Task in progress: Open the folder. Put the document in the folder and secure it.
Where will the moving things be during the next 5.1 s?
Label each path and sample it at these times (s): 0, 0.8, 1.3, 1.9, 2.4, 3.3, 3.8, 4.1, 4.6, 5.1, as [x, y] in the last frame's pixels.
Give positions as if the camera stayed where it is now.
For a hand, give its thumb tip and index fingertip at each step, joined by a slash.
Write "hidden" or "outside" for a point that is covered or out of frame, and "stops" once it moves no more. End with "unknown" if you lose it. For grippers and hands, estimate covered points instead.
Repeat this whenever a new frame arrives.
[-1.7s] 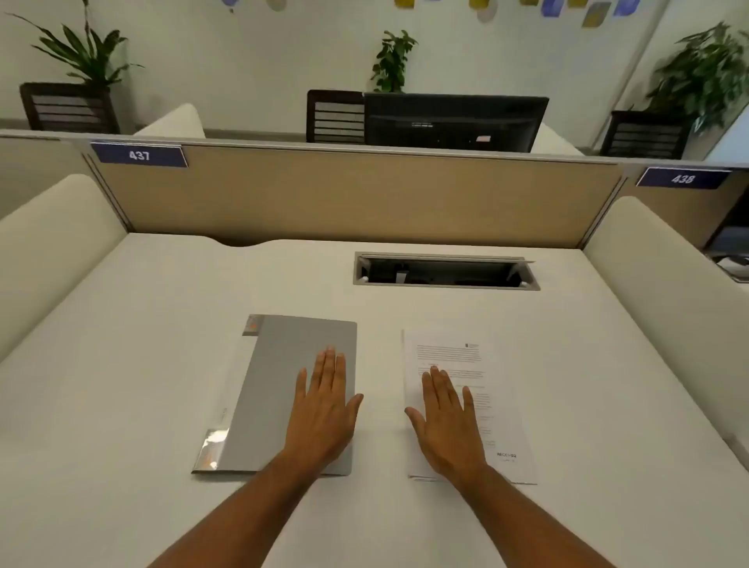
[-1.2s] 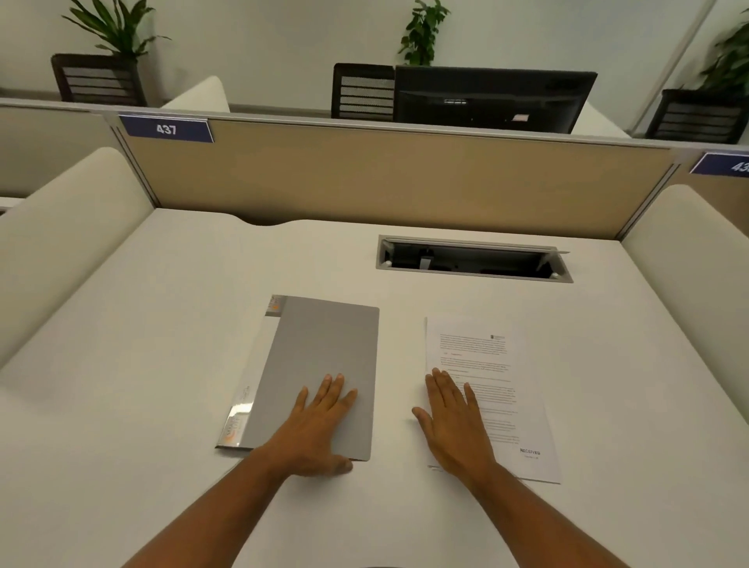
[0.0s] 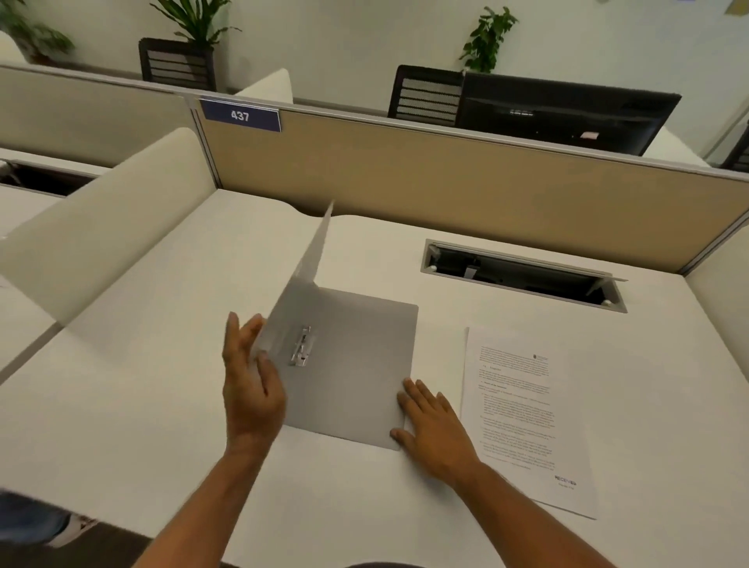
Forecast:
gray clip folder: [328, 351] [297, 351] stops
printed paper document: [522, 415] [522, 415] [522, 415] [522, 415] [522, 415] [516, 414] [513, 414] [513, 412] [521, 415] [468, 379]
left hand: [264, 353]/[234, 313] [200, 379]/[178, 329] [312, 361]/[299, 364] [317, 352]/[289, 367] [317, 300]/[303, 323] [482, 444]/[482, 393] [482, 455]/[481, 401] [481, 456]/[481, 402] [481, 454]/[481, 401] [370, 327]/[371, 313]
right hand: [395, 425]/[402, 385] [408, 431]/[415, 391] [408, 432]/[415, 392] [409, 432]/[415, 393] [408, 432]/[415, 392] [545, 426]/[577, 436] [553, 409]/[586, 433] [552, 390]/[563, 424] [570, 415]/[573, 421] [517, 389]/[515, 383]

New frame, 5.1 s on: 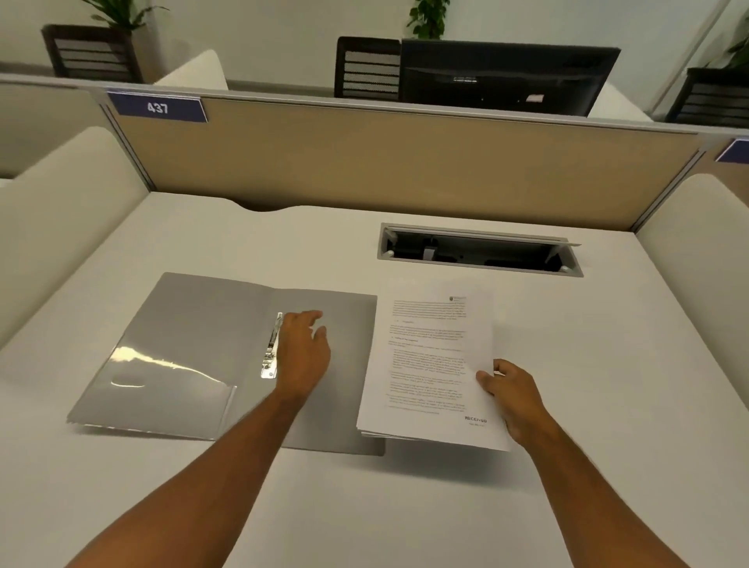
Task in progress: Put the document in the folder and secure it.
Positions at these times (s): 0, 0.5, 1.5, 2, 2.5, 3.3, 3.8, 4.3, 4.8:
printed paper document: [432, 365] [338, 363] [324, 366] stops
left hand: [322, 327]/[322, 313] [259, 337]/[261, 325] [263, 337]/[274, 342] [276, 332]/[283, 334] [273, 330]/[280, 325] [274, 331]/[264, 317] [262, 400]/[259, 390] [269, 446]/[261, 418] [268, 447]/[261, 421]
right hand: [477, 371]/[476, 365] [385, 365]/[383, 361] [369, 365]/[370, 363] [369, 364]/[368, 361] [368, 363]/[368, 362] [375, 397]/[382, 368] [368, 462]/[373, 429] [367, 456]/[374, 427] [368, 447]/[370, 431]

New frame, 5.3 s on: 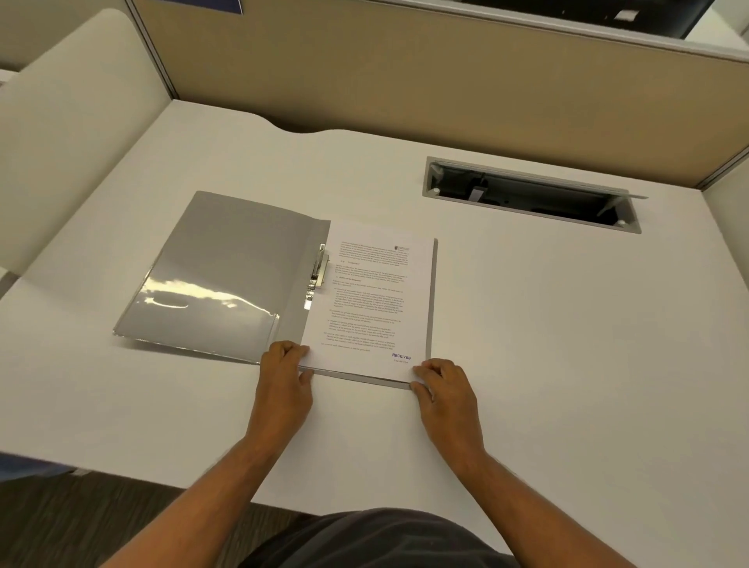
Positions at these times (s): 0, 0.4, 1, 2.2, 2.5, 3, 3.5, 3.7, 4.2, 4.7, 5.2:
left hand: [312, 373]/[306, 351] [307, 370]/[305, 352] [321, 258]/[318, 246] [332, 221]/[338, 223] [332, 216]/[334, 210] [312, 236]/[320, 245] [314, 237]/[320, 248] [311, 233]/[315, 248] [308, 279]/[306, 277] [314, 302]/[294, 297] [310, 302]/[296, 294]
right hand: [415, 387]/[418, 371] [417, 386]/[418, 372] [430, 310]/[438, 290] [426, 239]/[427, 236] [424, 237]/[429, 230] [418, 305]/[426, 289] [420, 310]/[434, 296] [419, 310]/[433, 295] [413, 316]/[430, 298] stops

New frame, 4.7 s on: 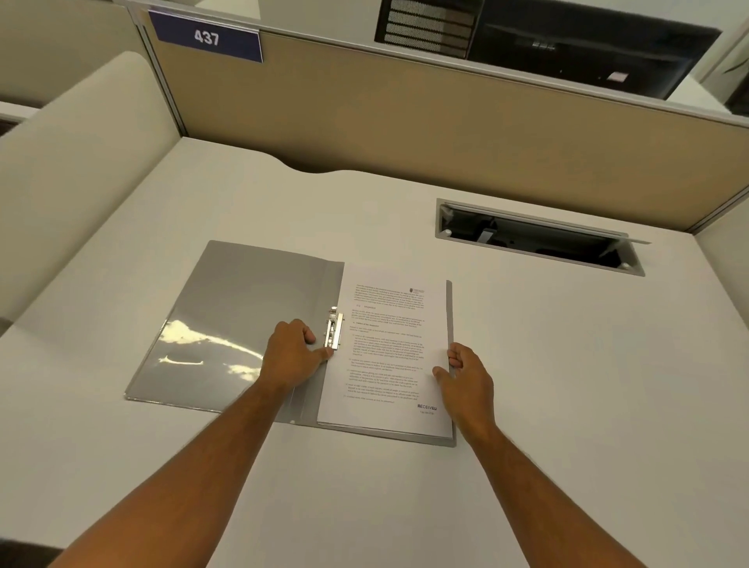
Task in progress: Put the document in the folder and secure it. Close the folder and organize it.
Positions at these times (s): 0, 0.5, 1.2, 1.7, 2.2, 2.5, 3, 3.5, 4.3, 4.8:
gray clip folder: [308, 341] [308, 341] [308, 341] [308, 341] [307, 346] [306, 349] [316, 363] [368, 368] [388, 353] [388, 358]
left hand: [333, 349]/[313, 344] [329, 348]/[314, 341] [258, 310]/[239, 296] [204, 300]/[171, 298] [195, 335]/[172, 332] [180, 360]/[157, 357] [169, 306]/[164, 295] [366, 269]/[348, 306] [354, 342]/[321, 332] [358, 340]/[333, 335]
right hand: [436, 367]/[452, 346] [436, 367]/[451, 347] [427, 370]/[444, 346] [408, 370]/[428, 343] [395, 386]/[414, 350] [395, 393]/[417, 350] [400, 388]/[414, 357] [424, 366]/[425, 356] [454, 359]/[454, 356] [444, 375]/[453, 366]

